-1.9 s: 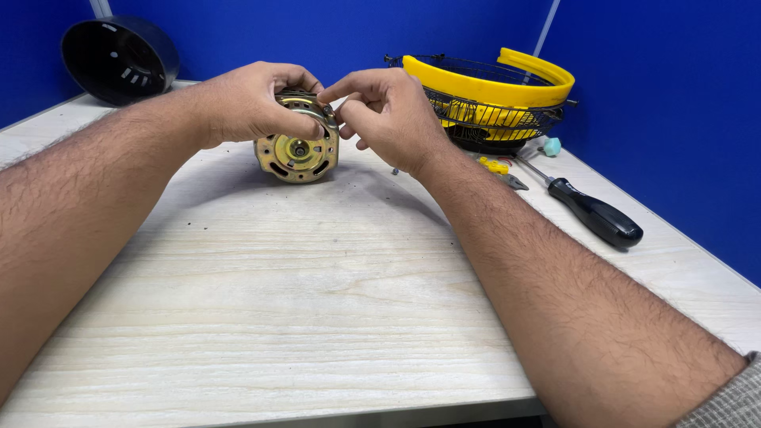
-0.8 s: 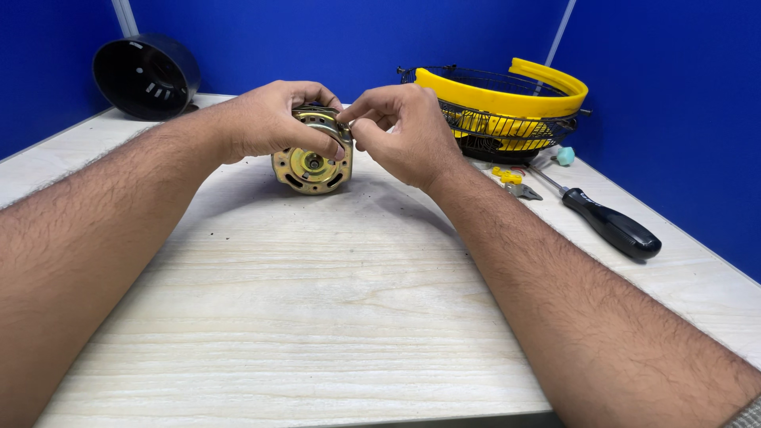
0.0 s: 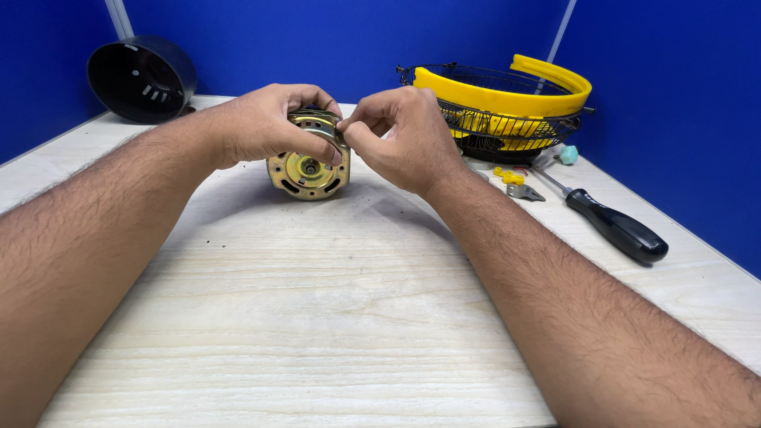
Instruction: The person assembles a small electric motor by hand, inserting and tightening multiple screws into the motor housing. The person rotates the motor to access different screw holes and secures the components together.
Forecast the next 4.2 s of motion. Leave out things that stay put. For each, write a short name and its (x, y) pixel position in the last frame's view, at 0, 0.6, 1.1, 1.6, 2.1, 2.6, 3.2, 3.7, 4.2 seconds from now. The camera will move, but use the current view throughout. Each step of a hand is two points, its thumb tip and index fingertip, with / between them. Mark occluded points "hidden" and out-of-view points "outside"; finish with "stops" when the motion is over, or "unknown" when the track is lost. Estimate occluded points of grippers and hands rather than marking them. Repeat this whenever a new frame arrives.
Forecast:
brass-coloured electric motor: (309, 158) (294, 146) (264, 146) (272, 174) (277, 158) stops
small metal nut: (340, 130) (330, 117) (309, 115) (316, 146) (315, 132) (310, 130) (310, 122) (309, 115) (311, 121)
left hand: (335, 166)/(338, 128) (322, 151)/(324, 116) (289, 157)/(307, 112) (294, 199)/(316, 142) (303, 170)/(317, 136) (303, 161)/(317, 127) (302, 161)/(314, 125) stops
right hand: (356, 127)/(346, 129) (352, 110)/(343, 119) (342, 104)/(319, 116) (354, 138)/(324, 146) (343, 122)/(327, 137) (334, 118)/(312, 126) (342, 111)/(326, 119) (307, 112)/(318, 100) (314, 123)/(312, 102)

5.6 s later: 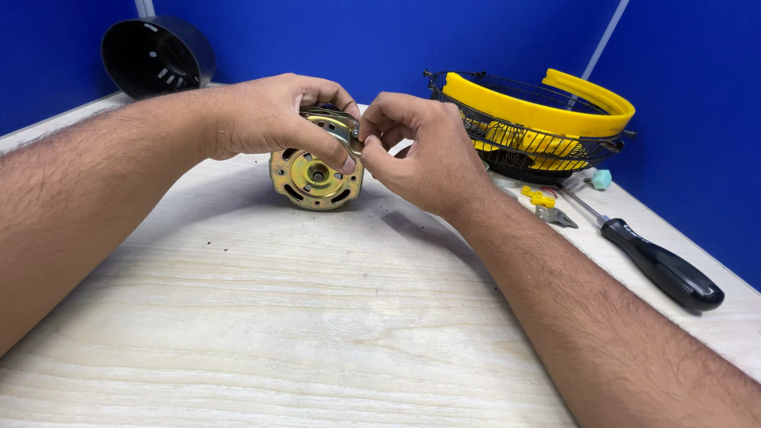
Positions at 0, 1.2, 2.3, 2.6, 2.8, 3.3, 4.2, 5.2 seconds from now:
brass-coloured electric motor: (317, 165) (316, 165) (322, 156) (322, 143) (320, 144) (319, 148) (291, 153) (310, 160)
small metal nut: (356, 134) (351, 132) (353, 117) (336, 99) (332, 99) (311, 100) hidden hidden
small metal nut: hidden hidden hidden hidden hidden hidden (432, 195) (342, 122)
left hand: (344, 172)/(354, 138) (345, 173)/(353, 137) (346, 150)/(352, 118) (339, 122)/(340, 102) (330, 129)/(337, 102) (325, 153)/(341, 80) (302, 164)/(308, 117) (330, 167)/(335, 122)
right hand: (372, 143)/(363, 139) (380, 139)/(357, 133) (385, 164)/(375, 144) (354, 174)/(363, 121) (324, 175)/(377, 133) (331, 179)/(361, 137) (463, 174)/(464, 165) (345, 127)/(348, 123)

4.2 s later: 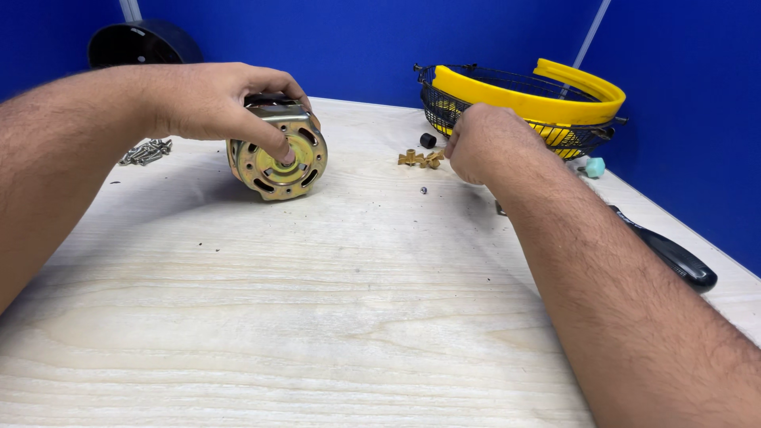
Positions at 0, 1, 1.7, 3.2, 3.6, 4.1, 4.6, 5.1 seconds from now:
brass-coloured electric motor: (278, 151) (297, 158) stops
small metal nut: (423, 190) (329, 119) (330, 120) (331, 119) (331, 118) (330, 118) (333, 122) (337, 127)
left hand: (289, 162)/(296, 114) (317, 165)/(322, 119) (318, 164)/(323, 118) (318, 164)/(322, 119) (318, 161)/(323, 117) (318, 163)/(325, 118) stops
right hand: (453, 169)/(454, 159) (331, 124)/(335, 119) (331, 129)/(341, 125) (334, 123)/(334, 123) (334, 126)/(336, 118) (337, 126)/(334, 117) (332, 129)/(339, 127) (361, 132)/(345, 127)

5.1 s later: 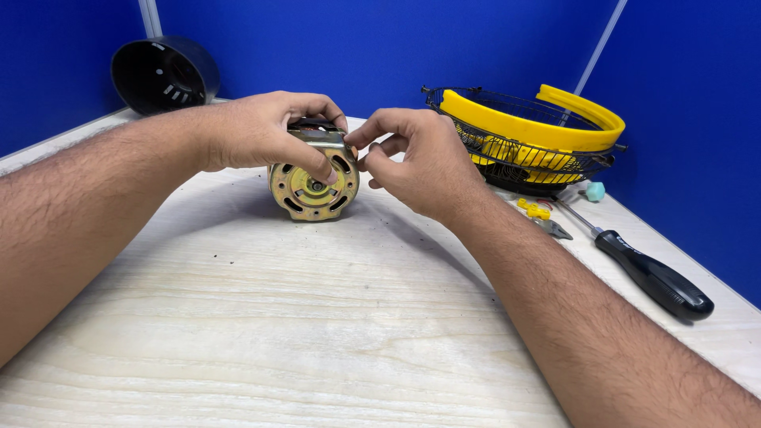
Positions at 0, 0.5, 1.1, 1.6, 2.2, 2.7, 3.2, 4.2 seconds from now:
small metal nut: (350, 145) (349, 146) (347, 139) (346, 137) (345, 139) (358, 230) (355, 201) (347, 138)
right hand: (373, 151)/(358, 146) (379, 151)/(356, 144) (351, 146)/(357, 143) (351, 142)/(357, 145) (346, 142)/(354, 142) (353, 172)/(351, 170) (407, 275)/(412, 245) (349, 142)/(355, 122)

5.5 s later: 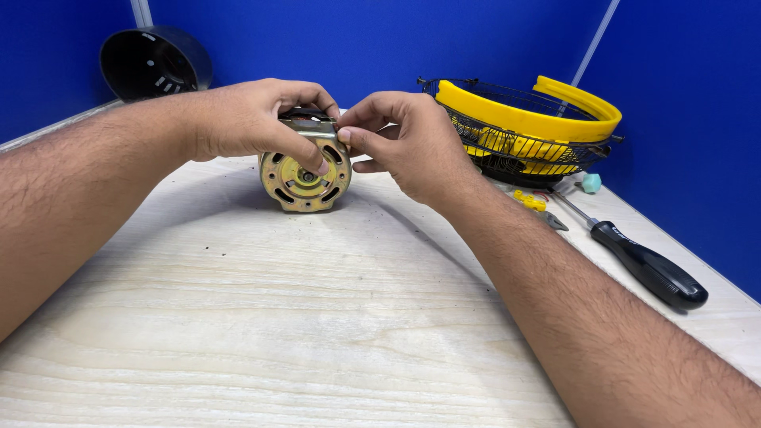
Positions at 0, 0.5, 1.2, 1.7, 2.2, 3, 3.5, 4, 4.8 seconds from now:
small metal nut: (338, 130) (338, 128) (335, 131) (334, 128) (334, 129) (359, 205) (335, 205) (349, 125) (337, 130)
right hand: (345, 132)/(342, 127) (347, 135)/(342, 126) (340, 138)/(339, 133) (333, 135)/(338, 132) (336, 136)/(337, 132) (360, 211)/(365, 196) (333, 218)/(347, 208) (350, 134)/(351, 126) (341, 137)/(338, 130)

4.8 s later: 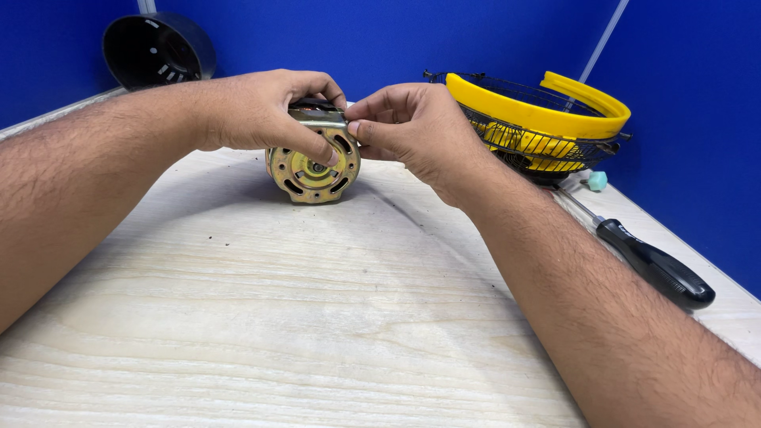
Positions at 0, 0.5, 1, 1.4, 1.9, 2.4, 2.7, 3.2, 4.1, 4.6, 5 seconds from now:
small metal nut: (348, 120) (348, 120) (347, 119) (351, 122) (351, 125) (350, 124) (352, 125) (353, 123) (362, 130) hidden hidden
right hand: (352, 128)/(349, 120) (345, 126)/(350, 120) (348, 126)/(352, 123) (354, 129)/(351, 118) (373, 127)/(359, 123) (381, 128)/(356, 125) (382, 126)/(361, 128) (367, 122)/(360, 123) (368, 138)/(372, 137) (401, 106)/(398, 125) (367, 112)/(392, 118)

